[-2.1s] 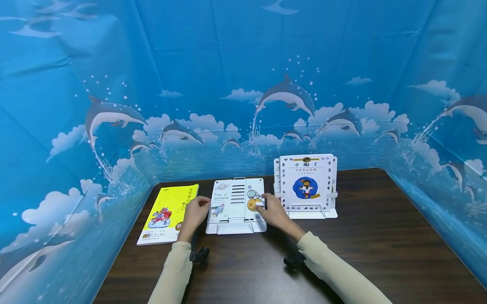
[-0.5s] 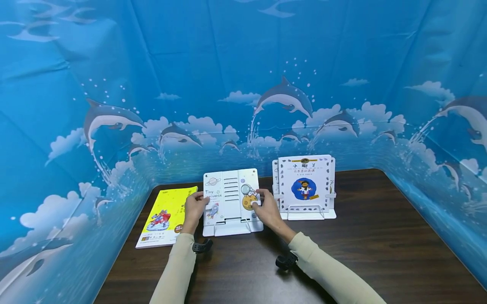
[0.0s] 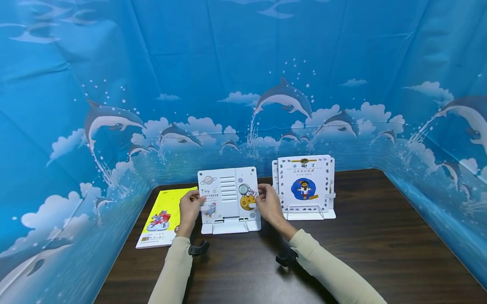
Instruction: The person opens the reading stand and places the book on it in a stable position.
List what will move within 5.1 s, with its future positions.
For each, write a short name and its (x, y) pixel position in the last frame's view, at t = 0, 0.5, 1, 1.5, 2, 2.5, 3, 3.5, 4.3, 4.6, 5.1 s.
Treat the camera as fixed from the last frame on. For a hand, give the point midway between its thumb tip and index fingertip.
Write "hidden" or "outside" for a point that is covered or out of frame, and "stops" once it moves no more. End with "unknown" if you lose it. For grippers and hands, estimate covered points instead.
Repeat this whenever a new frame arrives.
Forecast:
white reading stand with space cartoons: (229, 198) (227, 200) (226, 199) (224, 202) (219, 206) (215, 210) (215, 211) (214, 212) (214, 212) (215, 212) (219, 208)
left hand: (196, 194) (196, 193) (195, 192) (193, 189) (194, 184) (200, 179) (201, 177) (199, 188) (205, 203) (204, 205) (203, 209)
right hand: (252, 192) (251, 191) (250, 193) (247, 201) (231, 215) (212, 225) (207, 225) (207, 225) (216, 196) (220, 176) (219, 165)

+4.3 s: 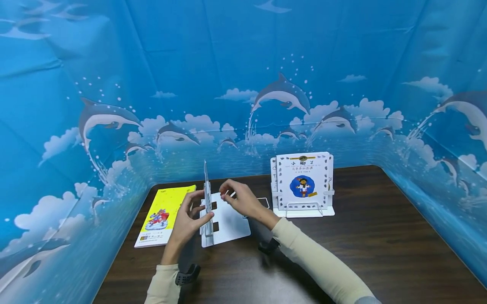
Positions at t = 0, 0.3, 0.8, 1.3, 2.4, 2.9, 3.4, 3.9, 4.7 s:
white reading stand with space cartoons: (212, 211) (213, 211) (218, 207) (221, 204) (237, 193) stops
left hand: (203, 202) (202, 203) (202, 208) (196, 206) (202, 176) stops
right hand: (214, 195) (218, 174) (217, 163) (225, 162) (252, 163) (255, 162) (234, 211) (238, 251) (237, 255)

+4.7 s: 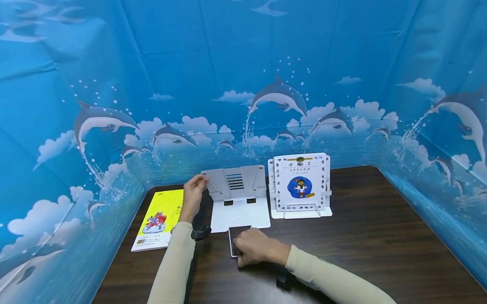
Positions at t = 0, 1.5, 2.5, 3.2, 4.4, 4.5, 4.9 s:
white reading stand with space cartoons: (237, 194) (236, 197) (236, 200) (237, 200) (231, 205) stops
left hand: (203, 177) (202, 183) (202, 189) (200, 191) (208, 211) (213, 213) (237, 216)
right hand: (235, 257) (241, 214) (249, 204) (259, 182) (239, 164) (237, 163) (228, 162)

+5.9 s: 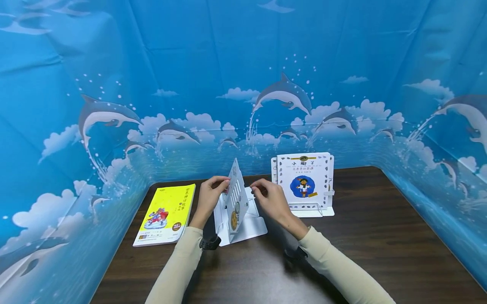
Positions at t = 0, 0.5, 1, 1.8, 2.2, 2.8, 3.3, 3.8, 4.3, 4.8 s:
white reading stand with space cartoons: (237, 203) (235, 203) (236, 203) (233, 201) (234, 196) (236, 189) stops
left hand: (223, 180) (223, 171) (225, 172) (211, 175) (206, 178) (206, 183) (206, 183) (207, 182) (198, 183) (175, 194)
right hand: (245, 188) (238, 217) (237, 214) (245, 204) (253, 189) (255, 174) (255, 171) (256, 172) (257, 176) (229, 207)

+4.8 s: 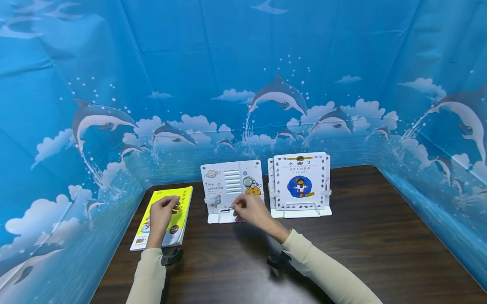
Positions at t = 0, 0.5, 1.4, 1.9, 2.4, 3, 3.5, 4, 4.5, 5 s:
yellow book: (164, 216) (164, 216) (167, 217) (168, 215) (170, 212) (177, 202) (186, 192) (201, 178) (217, 167) (226, 165)
left hand: (172, 196) (147, 214) (144, 228) (144, 222) (148, 219) (151, 206) (161, 198) (178, 186) (195, 176) (204, 171)
right hand: (226, 208) (202, 222) (181, 232) (185, 228) (186, 224) (196, 213) (207, 200) (224, 186) (240, 177) (246, 173)

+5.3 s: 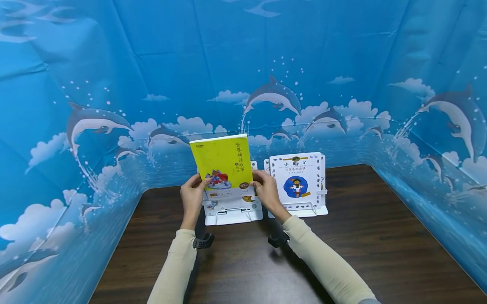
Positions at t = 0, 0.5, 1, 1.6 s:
yellow book: (224, 169) (225, 176) (227, 181) hidden
left hand: (202, 175) (201, 182) (201, 187) unknown

